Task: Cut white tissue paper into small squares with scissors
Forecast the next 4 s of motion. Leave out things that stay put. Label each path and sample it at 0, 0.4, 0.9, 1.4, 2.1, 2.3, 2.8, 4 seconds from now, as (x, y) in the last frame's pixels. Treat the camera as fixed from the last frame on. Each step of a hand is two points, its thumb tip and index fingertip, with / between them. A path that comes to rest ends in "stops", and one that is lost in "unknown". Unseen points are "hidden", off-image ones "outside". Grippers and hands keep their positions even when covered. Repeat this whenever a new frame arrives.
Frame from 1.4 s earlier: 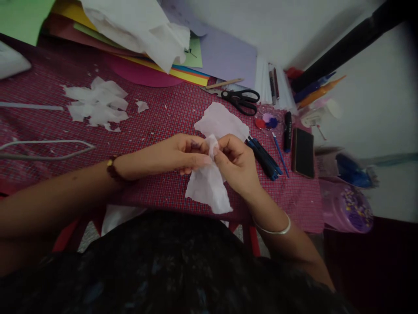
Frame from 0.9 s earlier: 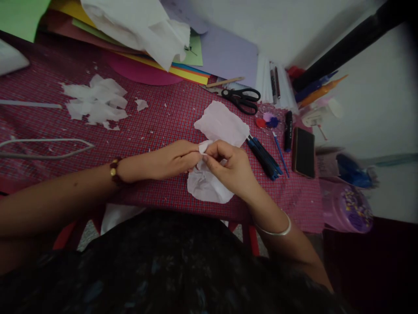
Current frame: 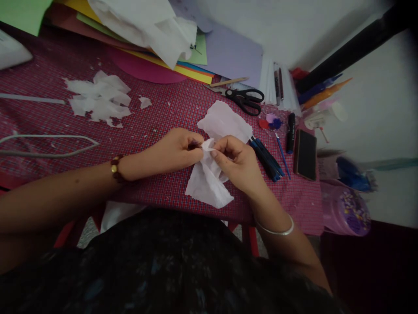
thin white tissue sheet: (209, 177) (211, 179) (210, 178) (209, 178) (209, 176) (209, 174) (212, 169) (212, 128)
right hand: (210, 152)/(214, 156) (212, 153)/(216, 156) (212, 153)/(215, 153) (216, 156)/(214, 157) (211, 155)/(219, 157) (216, 154)/(220, 154) (224, 138)/(228, 153) (218, 137)/(231, 106)

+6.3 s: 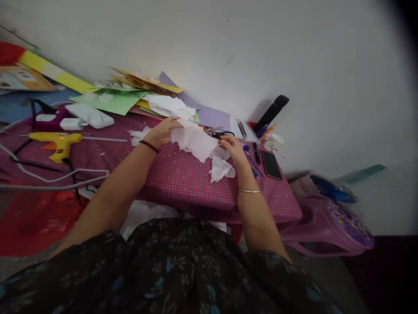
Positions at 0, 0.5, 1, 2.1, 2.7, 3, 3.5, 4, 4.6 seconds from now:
thin white tissue sheet: (199, 143) (218, 150) (207, 161) (214, 148) (219, 146) (221, 145) (222, 149) (222, 147) (226, 143)
thin white tissue sheet: (183, 136) hidden hidden (192, 141) (198, 144) (201, 146) (198, 147) (195, 142) (188, 134)
left hand: (187, 125)/(186, 122) (208, 148)/(211, 145) (213, 148)/(219, 149) (187, 128)/(185, 130) (209, 129)/(200, 131) (208, 138)/(203, 132) (203, 141)/(196, 139) (192, 138)/(188, 136) (181, 130)/(182, 128)
right hand: (221, 137)/(220, 138) (221, 137)/(217, 141) (209, 145)/(209, 151) (221, 141)/(223, 147) (226, 136)/(222, 137) (228, 136)/(224, 135) (227, 136)/(226, 139) (231, 135)/(231, 138) (237, 133)/(237, 136)

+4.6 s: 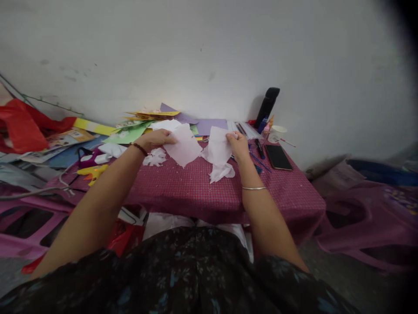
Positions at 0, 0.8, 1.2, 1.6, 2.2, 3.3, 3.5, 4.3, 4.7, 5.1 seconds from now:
ragged white tissue piece: (221, 173) (221, 173) (221, 173) (215, 171) (203, 144) (209, 155) (208, 161) (205, 138) (200, 178) (207, 188)
thin white tissue sheet: (218, 146) (233, 142) (215, 153) (181, 138) (189, 152) (184, 156) stops
thin white tissue sheet: (184, 146) (192, 142) (187, 141) stops
left hand: (177, 145)/(178, 143) (187, 139)/(182, 129) (210, 141)/(215, 147) (178, 139)/(181, 134) (184, 138)/(190, 145) (205, 143)/(204, 149) (208, 150)/(207, 154) (203, 137)/(202, 138) (205, 195)/(205, 198) (198, 203)/(200, 205)
right hand: (227, 134)/(228, 138) (229, 132)/(228, 134) (218, 137)/(217, 140) (225, 173)/(218, 161) (216, 145)/(213, 136) (217, 147)/(220, 144) (214, 153)/(216, 141) (211, 138)/(210, 139) (219, 193)/(214, 192) (227, 202)/(220, 197)

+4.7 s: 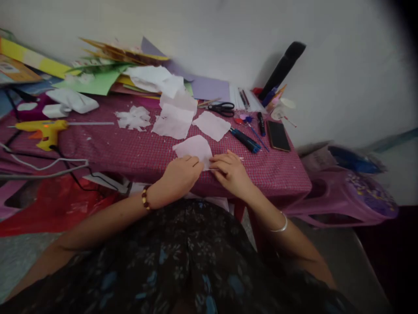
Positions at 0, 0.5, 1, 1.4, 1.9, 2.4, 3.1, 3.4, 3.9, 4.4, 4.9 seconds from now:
ragged white tissue piece: (194, 151) (203, 164) (202, 134) (201, 153) (196, 161) (195, 158) (193, 158) (193, 158) (197, 157) (191, 139) (190, 143)
left hand: (198, 171)/(197, 174) (189, 180)/(192, 182) (187, 129)/(182, 126) (186, 169)/(189, 170) (186, 168)/(186, 169) (183, 155)/(177, 163) (182, 154)/(174, 156) (182, 153)/(175, 154) (186, 163)/(184, 161) (187, 130)/(191, 127) (184, 123)/(184, 130)
right hand: (214, 170)/(208, 168) (221, 180)/(215, 174) (219, 142)/(210, 140) (228, 165)/(214, 162) (208, 190)/(201, 162) (212, 155)/(213, 159) (210, 153)/(212, 155) (211, 154)/(209, 148) (209, 153)/(209, 153) (205, 142)/(211, 144) (189, 158)/(196, 153)

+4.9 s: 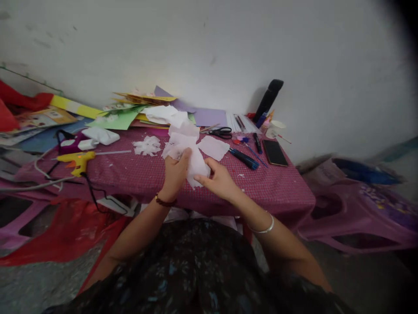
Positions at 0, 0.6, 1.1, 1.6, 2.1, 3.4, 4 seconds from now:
black-handled scissors: (219, 132) (219, 132) (219, 132) (219, 132) (219, 132) (219, 134) (242, 132)
ragged white tissue piece: (195, 164) (185, 161) (173, 165) (168, 167) (168, 168) (180, 127) (179, 126)
left hand: (189, 149)/(190, 154) (195, 167)/(193, 162) (173, 160)/(172, 156) (163, 160)/(168, 160) (163, 161)/(169, 161) (182, 128)/(184, 119) (186, 133)/(185, 123)
right hand: (194, 176)/(200, 172) (202, 163)/(204, 175) (196, 165)/(194, 164) (182, 174)/(186, 176) (182, 174)/(189, 175) (226, 135)/(221, 131) (240, 135)/(236, 121)

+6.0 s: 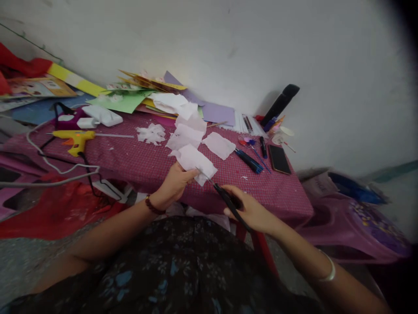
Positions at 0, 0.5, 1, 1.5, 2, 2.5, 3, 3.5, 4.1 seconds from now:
black-handled scissors: (225, 198) (224, 196) (223, 196) (222, 196) (221, 195) (215, 193) (209, 186) (206, 183) (225, 172)
ragged white tissue piece: (195, 162) (195, 162) (192, 164) (198, 168) (197, 170) (196, 177) (196, 179) (197, 176) (188, 160)
left hand: (203, 170)/(199, 162) (202, 170)/(198, 161) (195, 164)/(193, 153) (203, 171)/(203, 161) (201, 169)/(202, 166) (194, 163)/(192, 164) (193, 166)/(193, 170) (193, 163)/(193, 164) (184, 167)/(186, 167)
right hand: (223, 212)/(216, 188) (222, 208)/(217, 191) (223, 209)/(218, 192) (221, 212)/(216, 192) (221, 209)/(217, 194) (222, 209)/(214, 198) (214, 199)/(210, 192) (207, 191)/(210, 191) (234, 183)/(227, 181)

